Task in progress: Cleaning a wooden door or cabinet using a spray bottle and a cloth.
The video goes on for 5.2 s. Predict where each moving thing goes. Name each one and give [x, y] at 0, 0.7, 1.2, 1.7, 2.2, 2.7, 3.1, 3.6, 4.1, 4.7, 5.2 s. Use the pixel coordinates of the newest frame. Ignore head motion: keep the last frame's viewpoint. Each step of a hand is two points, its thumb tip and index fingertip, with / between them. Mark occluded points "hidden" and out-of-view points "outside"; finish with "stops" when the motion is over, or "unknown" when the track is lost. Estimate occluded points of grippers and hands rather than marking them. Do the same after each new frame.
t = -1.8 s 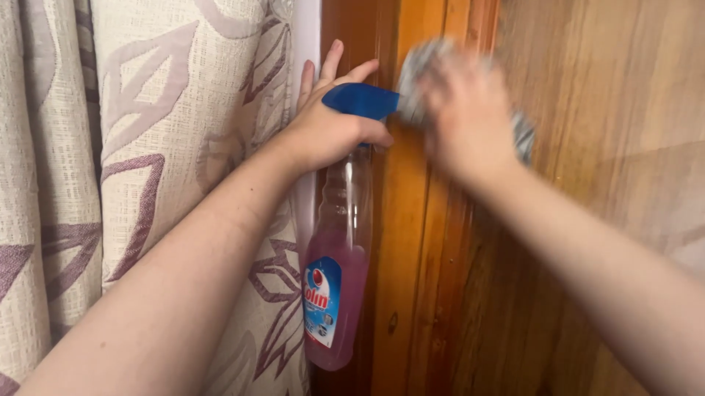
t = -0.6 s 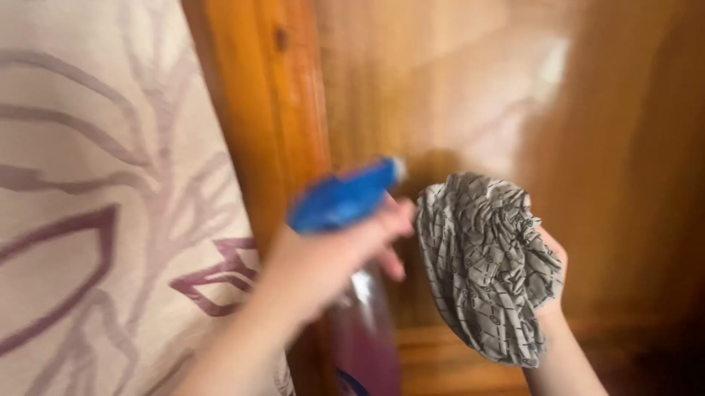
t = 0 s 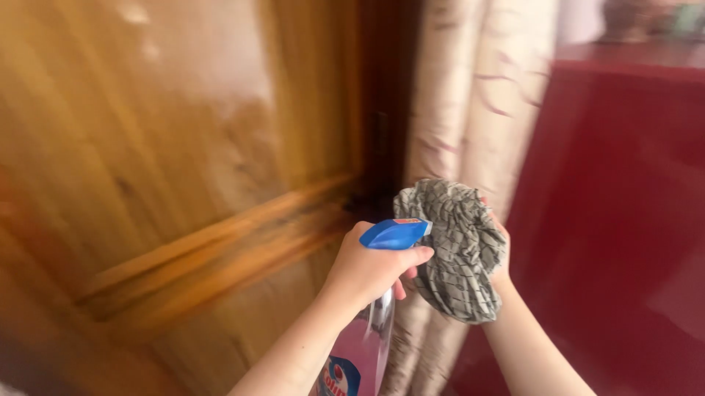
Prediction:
pink spray bottle with blue nozzle: [369, 330] [478, 322] [496, 316] [496, 318] [547, 250] outside outside [673, 25] [691, 37] hidden hidden
grey checked cloth: [454, 247] [587, 278] [630, 270] [646, 274] [695, 265] outside outside outside outside outside outside
left hand: [430, 252]/[427, 236] [557, 250]/[545, 222] [595, 241]/[582, 233] [614, 257]/[604, 236] [669, 172]/[667, 154] outside outside outside outside outside outside
right hand: [483, 202]/[448, 192] [647, 240]/[598, 217] [696, 238]/[644, 212] outside/[671, 215] outside outside outside outside outside outside outside

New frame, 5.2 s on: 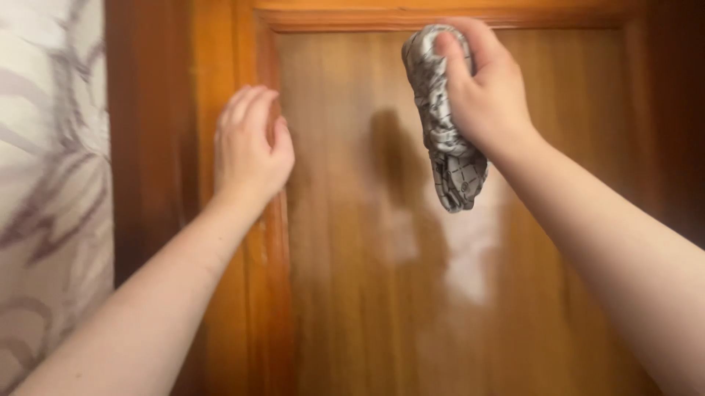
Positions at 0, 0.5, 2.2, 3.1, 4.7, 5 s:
grey checked cloth: [443, 116] [355, 82] hidden outside hidden hidden
left hand: [279, 120]/[272, 95] [193, 80]/[177, 48] [179, 19]/outside outside [214, 46]/outside [343, 8]/outside
right hand: [442, 37]/[443, 26] [321, 87]/[333, 46] unknown

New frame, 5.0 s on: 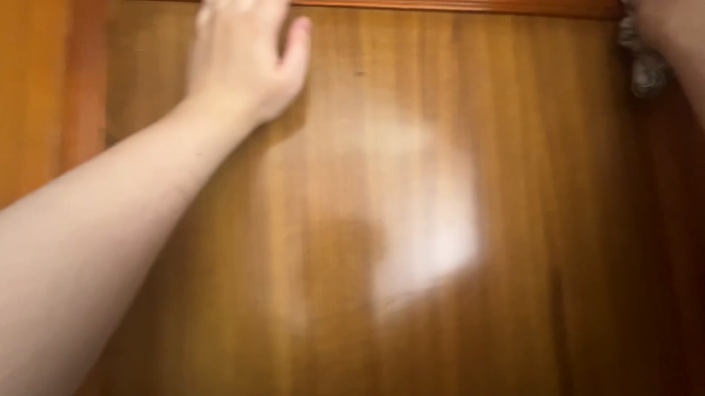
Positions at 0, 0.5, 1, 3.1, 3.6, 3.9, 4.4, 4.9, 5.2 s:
grey checked cloth: hidden hidden [678, 62] hidden [69, 117] [71, 181] [75, 292] [38, 319] outside

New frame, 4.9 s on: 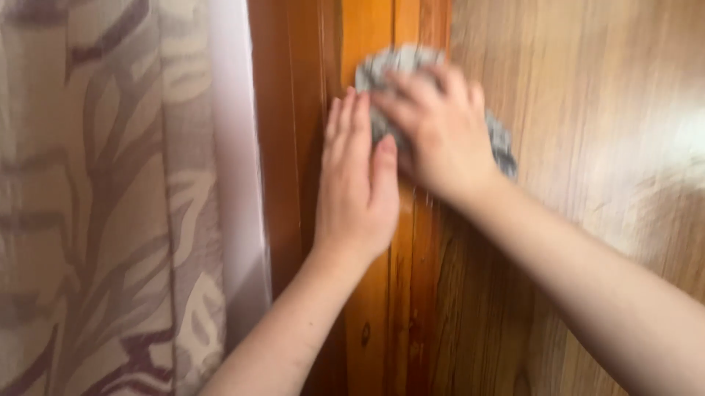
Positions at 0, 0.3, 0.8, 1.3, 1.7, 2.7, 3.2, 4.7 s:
grey checked cloth: [430, 97] [437, 199] [440, 215] [453, 354] [444, 256] outside [588, 360] outside
left hand: [381, 137]/[356, 92] [396, 236]/[373, 184] [392, 278]/[378, 226] [394, 307]/[376, 257] [388, 307]/[374, 262] [449, 344]/[427, 291] [536, 350]/[512, 291] [587, 354]/[564, 294]
right hand: [396, 140]/[376, 103] [389, 231]/[379, 197] [438, 248]/[406, 222] [395, 383]/[382, 348] [444, 298]/[408, 270] outside [595, 393]/[561, 340] outside

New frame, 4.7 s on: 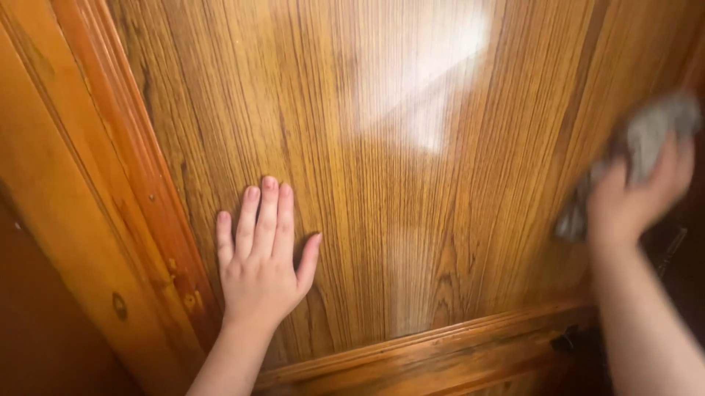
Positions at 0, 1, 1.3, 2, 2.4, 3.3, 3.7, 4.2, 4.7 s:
grey checked cloth: [633, 154] [569, 153] outside outside [377, 15] [662, 49] outside outside outside
left hand: [313, 233]/[284, 186] [296, 175]/[261, 118] [221, 73]/outside [240, 68]/[217, 4] [230, 61]/[222, 1] [349, 60]/outside [588, 94]/[608, 18] [597, 86]/[599, 16] [597, 87]/[607, 18]
right hand: [617, 160]/[662, 127] [560, 171]/[569, 140] [572, 29]/outside outside [358, 54]/outside [632, 92]/[651, 42] outside outside outside

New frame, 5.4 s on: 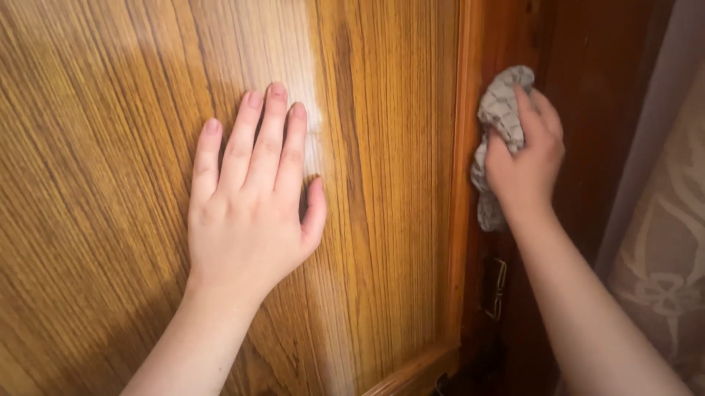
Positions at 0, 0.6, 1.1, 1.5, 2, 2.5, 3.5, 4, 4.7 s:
grey checked cloth: [500, 132] [399, 335] [359, 311] [278, 351] [313, 333] [31, 46] outside outside hidden
left hand: [311, 180]/[292, 111] [274, 210]/[264, 147] outside outside outside outside unknown
right hand: [496, 136]/[513, 96] [395, 366]/[390, 322] [345, 325]/[355, 281] [264, 360]/[248, 325] [299, 350]/[279, 311] outside unknown

